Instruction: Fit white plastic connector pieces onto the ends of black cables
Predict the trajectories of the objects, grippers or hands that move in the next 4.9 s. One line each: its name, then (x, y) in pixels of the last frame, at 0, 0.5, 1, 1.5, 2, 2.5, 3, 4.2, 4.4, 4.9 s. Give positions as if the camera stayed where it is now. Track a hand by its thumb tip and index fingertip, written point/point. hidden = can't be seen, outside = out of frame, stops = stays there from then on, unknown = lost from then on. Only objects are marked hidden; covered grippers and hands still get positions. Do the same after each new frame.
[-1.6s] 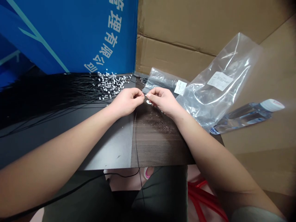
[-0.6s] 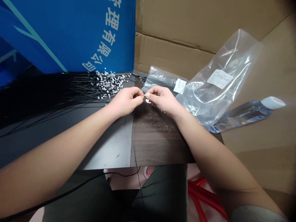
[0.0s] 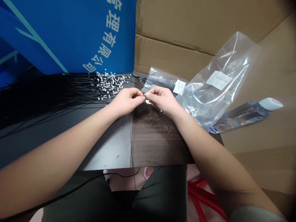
thin black cable: (131, 133) (130, 133) (126, 132) (127, 131) (124, 132) (125, 132) (125, 132) (124, 133) (126, 133) (103, 124)
small white plastic connector: (145, 94) (145, 94) (145, 93) (145, 93) (145, 94) (145, 95) (144, 93) (144, 95) (145, 95) (128, 78)
left hand: (144, 99)/(143, 101) (144, 99)/(143, 101) (144, 98)/(143, 99) (145, 97)/(143, 98) (145, 98)/(143, 99) (144, 99)/(143, 100) (144, 96)/(141, 98) (145, 97)/(142, 99) (148, 97)/(143, 100) (131, 80)/(128, 86)
right hand: (144, 94)/(149, 98) (145, 94)/(149, 98) (145, 93)/(148, 97) (145, 93)/(148, 96) (145, 94)/(148, 97) (146, 95)/(148, 98) (148, 89)/(149, 93) (143, 94)/(146, 97) (146, 92)/(149, 95) (151, 87)/(152, 92)

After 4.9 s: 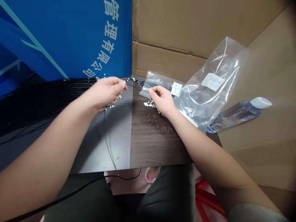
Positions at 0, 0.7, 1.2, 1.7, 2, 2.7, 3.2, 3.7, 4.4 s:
thin black cable: hidden hidden hidden hidden hidden (162, 96) (157, 113) (152, 138) (149, 137)
left hand: (130, 84)/(127, 90) (99, 78)/(96, 72) (154, 117)/(147, 121) (153, 115)/(147, 119) (153, 114)/(148, 118) (149, 100)/(148, 100) (161, 128)/(152, 133) (152, 109)/(143, 118) (135, 92)/(134, 91)
right hand: (149, 90)/(150, 95) (159, 86)/(159, 91) (141, 88)/(141, 86) (138, 89)/(140, 86) (139, 73)/(138, 75) (174, 48)/(174, 58) (158, 72)/(160, 78) (137, 98)/(140, 98) (133, 104)/(135, 105)

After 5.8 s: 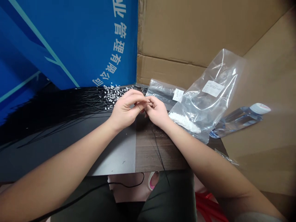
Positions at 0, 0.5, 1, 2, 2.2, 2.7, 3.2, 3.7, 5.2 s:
thin black cable: (156, 141) (152, 144) (152, 141) (134, 143) (133, 143) (140, 145) (144, 146) (146, 147) (147, 141)
left hand: (148, 104)/(149, 103) (143, 97)/(139, 96) (141, 96)/(140, 98) (143, 97)/(141, 99) (144, 98)/(141, 100) (143, 98)/(140, 99) (142, 98)/(139, 99) (140, 98)/(137, 99) (141, 100)/(139, 102)
right hand: (140, 103)/(142, 104) (140, 102)/(137, 107) (142, 103)/(139, 107) (138, 105)/(139, 109) (137, 106)/(138, 110) (136, 106)/(138, 112) (136, 107)/(138, 111) (135, 108)/(138, 111) (136, 105)/(140, 111)

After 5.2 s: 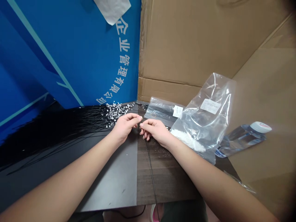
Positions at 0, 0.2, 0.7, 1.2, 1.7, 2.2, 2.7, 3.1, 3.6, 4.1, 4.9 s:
thin black cable: (150, 163) (150, 163) (155, 163) (153, 161) (158, 162) (170, 151) (170, 153) (171, 157) (169, 155) (173, 163) (174, 161)
left hand: (143, 119)/(141, 120) (143, 118)/(141, 119) (142, 117)/(139, 119) (143, 117)/(140, 120) (145, 119)/(144, 120) (147, 127)/(148, 126) (153, 126)/(152, 128) (151, 125)/(150, 127) (150, 125)/(150, 125) (149, 126)/(148, 127) (144, 123)/(148, 124)
right hand: (138, 124)/(142, 129) (138, 125)/(142, 129) (139, 124)/(142, 129) (138, 125)/(142, 128) (141, 124)/(145, 126) (161, 108)/(164, 110) (159, 109)/(161, 110) (156, 111)/(158, 113) (153, 115)/(154, 116) (155, 112)/(157, 113) (153, 117)/(155, 118)

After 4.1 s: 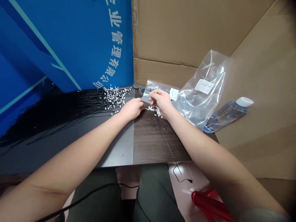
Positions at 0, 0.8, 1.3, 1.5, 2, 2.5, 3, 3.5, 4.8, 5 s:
left hand: (144, 108)/(144, 109) (140, 105)/(143, 106) (139, 100)/(136, 99) (141, 101)/(138, 98) (142, 104)/(140, 102) stops
right hand: (149, 94)/(151, 94) (147, 98)/(149, 99) (143, 101)/(145, 102) (143, 100)/(145, 102) (140, 103)/(143, 103) (140, 103)/(143, 104) (139, 104)/(142, 105) (141, 104)/(143, 104) (140, 106)/(140, 105) (140, 106)/(141, 106)

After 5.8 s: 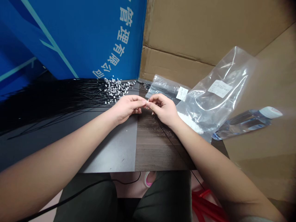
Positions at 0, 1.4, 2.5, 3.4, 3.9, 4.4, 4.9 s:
left hand: (150, 102)/(147, 104) (143, 100)/(143, 100) (148, 103)/(146, 105) (146, 101)/(144, 103) (148, 102)/(145, 104) (147, 101)/(143, 102) (146, 98)/(143, 101)

